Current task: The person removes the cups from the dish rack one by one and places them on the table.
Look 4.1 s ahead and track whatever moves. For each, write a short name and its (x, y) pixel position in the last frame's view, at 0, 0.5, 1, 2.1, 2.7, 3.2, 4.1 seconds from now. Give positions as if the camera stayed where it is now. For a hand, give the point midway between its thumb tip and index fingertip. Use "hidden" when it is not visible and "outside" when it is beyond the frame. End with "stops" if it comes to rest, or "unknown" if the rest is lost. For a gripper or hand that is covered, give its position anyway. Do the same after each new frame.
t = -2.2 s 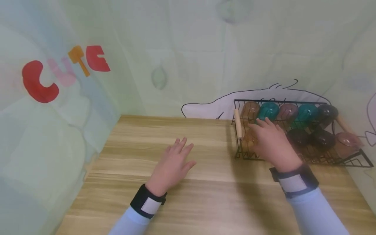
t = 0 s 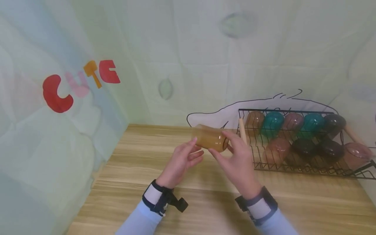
amber glass cup: (210, 138) (207, 142) (205, 140) (153, 129) (148, 134) stops
left hand: (190, 140) (191, 137) (190, 136) (145, 125) (141, 129) (140, 129) (138, 125)
right hand: (209, 141) (207, 144) (206, 146) (236, 154) (239, 153) (238, 152) (240, 147)

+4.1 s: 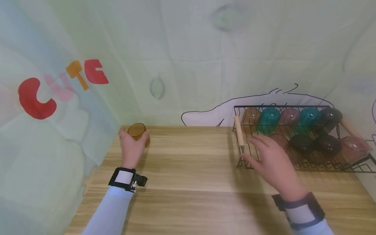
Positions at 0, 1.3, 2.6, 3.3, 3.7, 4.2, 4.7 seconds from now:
pink glass cup: (279, 142) (273, 148) (262, 135) (231, 140) (219, 143) (212, 146) (210, 147)
left hand: (130, 128) (202, 165) (184, 150) (182, 145) (186, 144) (192, 143) (193, 143)
right hand: (238, 147) (261, 139) (254, 131) (228, 138) (218, 144) (210, 150) (206, 151)

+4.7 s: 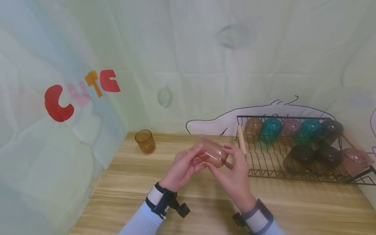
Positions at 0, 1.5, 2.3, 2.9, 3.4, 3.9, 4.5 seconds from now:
pink glass cup: (211, 151) (176, 137) (168, 142) stops
left hand: (196, 147) (166, 133) (161, 138) (159, 138) (157, 137) (162, 135) (189, 150)
right hand: (208, 156) (233, 147) (240, 146) (241, 147) (242, 146) (248, 144) (272, 144)

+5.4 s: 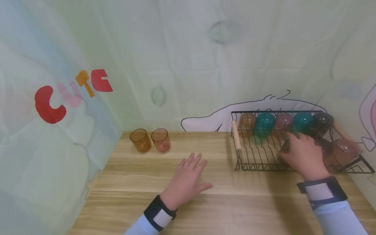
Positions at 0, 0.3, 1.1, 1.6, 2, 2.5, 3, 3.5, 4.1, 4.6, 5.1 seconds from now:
dark smoky glass cup: (286, 151) (285, 151) (281, 141) (262, 130) (243, 134) (221, 142) (217, 144) (213, 145) (201, 138) (186, 139) (183, 140)
left hand: (202, 172) (202, 173) (199, 169) (191, 155) (190, 149) (195, 144) (199, 141) (198, 140) (189, 134) (179, 134) (177, 136)
right hand: (273, 144) (273, 145) (274, 136) (258, 128) (242, 136) (221, 145) (215, 149) (213, 151) (220, 148) (233, 145) (234, 146)

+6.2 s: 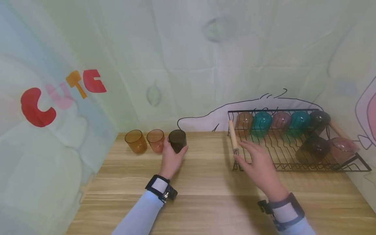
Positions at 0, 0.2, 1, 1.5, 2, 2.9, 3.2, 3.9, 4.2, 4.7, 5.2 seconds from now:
dark smoky glass cup: (314, 150) (314, 150) hidden hidden (306, 150) (293, 141) (275, 135) (233, 135) (225, 138) (212, 146) (208, 148)
left hand: (170, 140) (170, 144) (193, 154) (204, 162) (206, 167) (203, 165) (200, 162) (194, 151) (193, 147) (194, 145) (190, 144)
right hand: (229, 148) (234, 148) (273, 135) (288, 138) (292, 142) (290, 134) (270, 130) (236, 133) (229, 137) (214, 145) (211, 150)

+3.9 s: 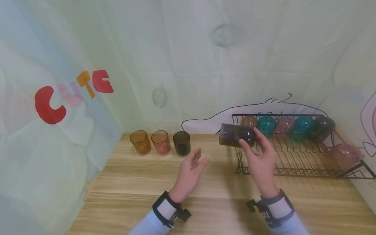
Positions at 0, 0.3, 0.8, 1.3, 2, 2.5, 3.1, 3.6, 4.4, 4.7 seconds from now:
dark smoky glass cup: (237, 136) (229, 139) (216, 146) (212, 148) (208, 147) (202, 141) (205, 144) (205, 145) (201, 143) (200, 142)
left hand: (197, 152) (196, 148) (198, 145) (194, 144) (192, 142) (189, 137) (196, 139) (198, 141) (193, 139) (192, 139)
right hand: (240, 135) (233, 139) (218, 146) (215, 151) (213, 153) (233, 146) (242, 150) stops

